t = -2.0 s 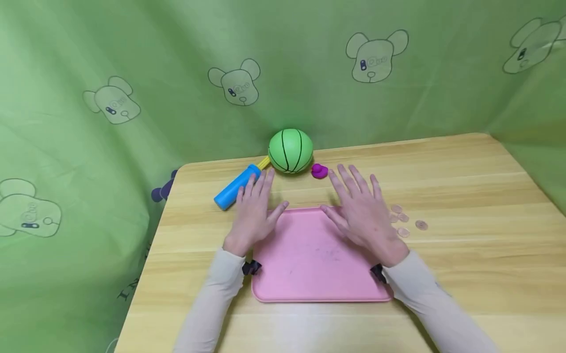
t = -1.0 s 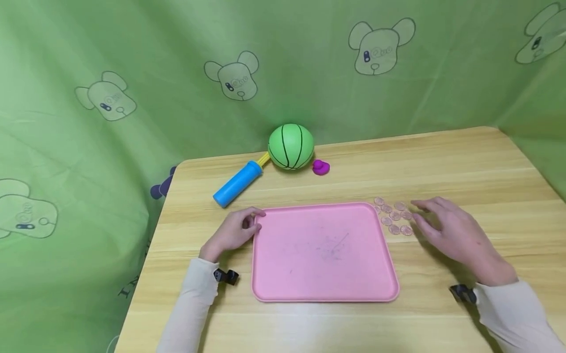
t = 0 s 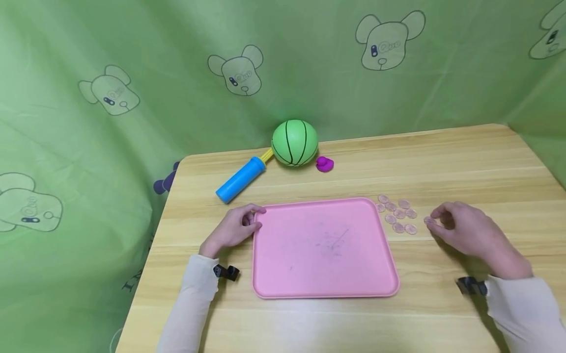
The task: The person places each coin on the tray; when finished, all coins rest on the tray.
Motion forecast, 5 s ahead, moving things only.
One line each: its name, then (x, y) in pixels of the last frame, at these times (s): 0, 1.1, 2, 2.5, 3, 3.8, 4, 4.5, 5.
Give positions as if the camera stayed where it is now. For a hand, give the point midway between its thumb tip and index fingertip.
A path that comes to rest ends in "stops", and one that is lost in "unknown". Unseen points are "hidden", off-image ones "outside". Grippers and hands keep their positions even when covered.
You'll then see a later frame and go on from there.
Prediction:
copper coin: (428, 221) (410, 217) (304, 215) (274, 228) stops
right hand: (441, 221) (424, 218) (320, 212) (287, 225) (286, 222) (334, 200) (354, 194) (399, 197) (417, 209)

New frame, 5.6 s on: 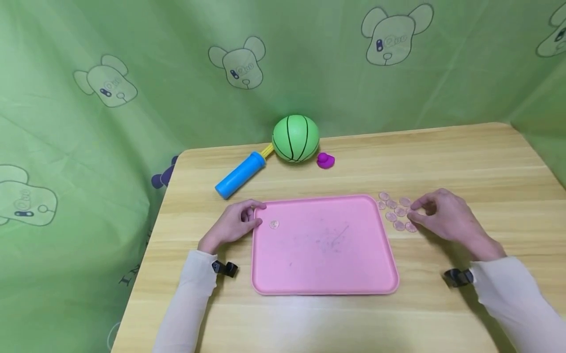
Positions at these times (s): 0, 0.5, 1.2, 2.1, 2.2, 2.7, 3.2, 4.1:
copper coin: (410, 213) (411, 213) (402, 209) (311, 215) (306, 217) (289, 222) stops
right hand: (422, 212) (426, 214) (412, 208) (324, 212) (318, 214) (302, 219) (302, 218) (333, 199)

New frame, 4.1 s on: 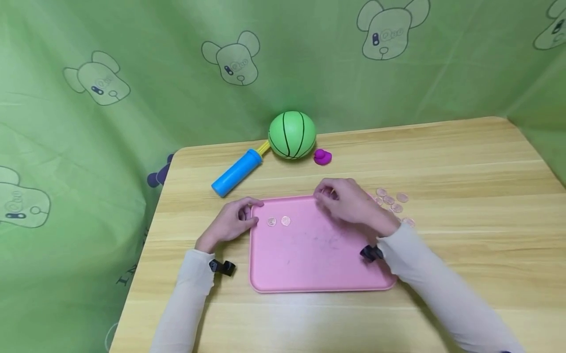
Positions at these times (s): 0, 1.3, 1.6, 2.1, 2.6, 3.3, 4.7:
copper coin: (402, 197) (402, 197) (405, 197) (392, 190) (342, 201) (311, 213) (301, 220)
right hand: (330, 196) (413, 197) (416, 198) (404, 190) (360, 201) (326, 213) (315, 214)

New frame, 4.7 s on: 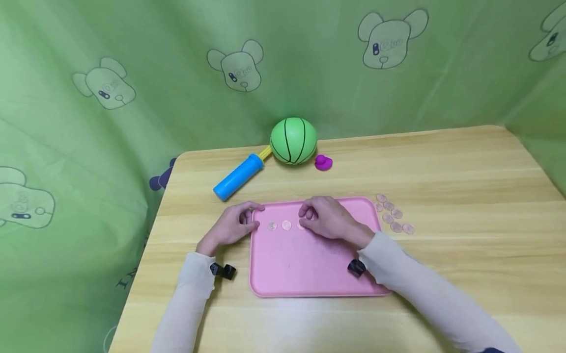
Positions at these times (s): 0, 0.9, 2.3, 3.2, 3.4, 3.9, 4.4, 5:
copper coin: (381, 197) hidden (383, 198) (378, 195) (371, 193) (340, 207) (319, 224) (318, 224)
right hand: (315, 218) (390, 197) (393, 200) (391, 193) (383, 192) (354, 205) (333, 221) (330, 222)

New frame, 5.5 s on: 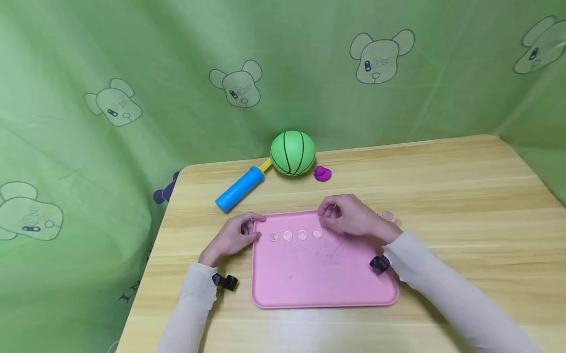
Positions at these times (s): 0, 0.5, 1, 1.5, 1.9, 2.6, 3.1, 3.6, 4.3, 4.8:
copper coin: (387, 215) (387, 215) (387, 216) (387, 216) (387, 215) (385, 212) (371, 212) (334, 228) stops
right hand: (334, 219) (368, 199) (392, 207) (397, 214) (399, 215) (395, 213) (381, 208) (346, 223) (341, 224) (357, 207)

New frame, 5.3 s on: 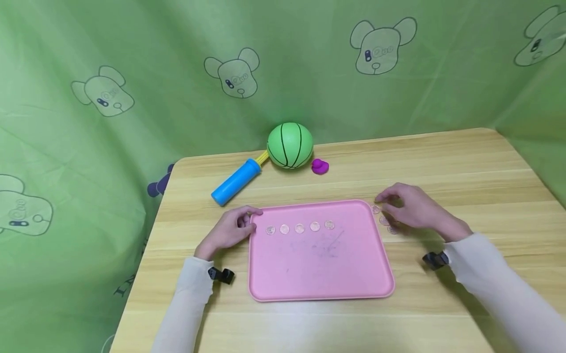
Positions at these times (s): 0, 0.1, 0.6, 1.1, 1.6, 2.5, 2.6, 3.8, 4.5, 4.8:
copper coin: hidden hidden (393, 216) (394, 217) (393, 217) (380, 211) (368, 214) (271, 246) stops
right hand: (390, 204) (394, 208) (400, 214) (405, 217) (404, 218) (391, 210) (379, 214) (281, 243) (280, 239) (290, 224)

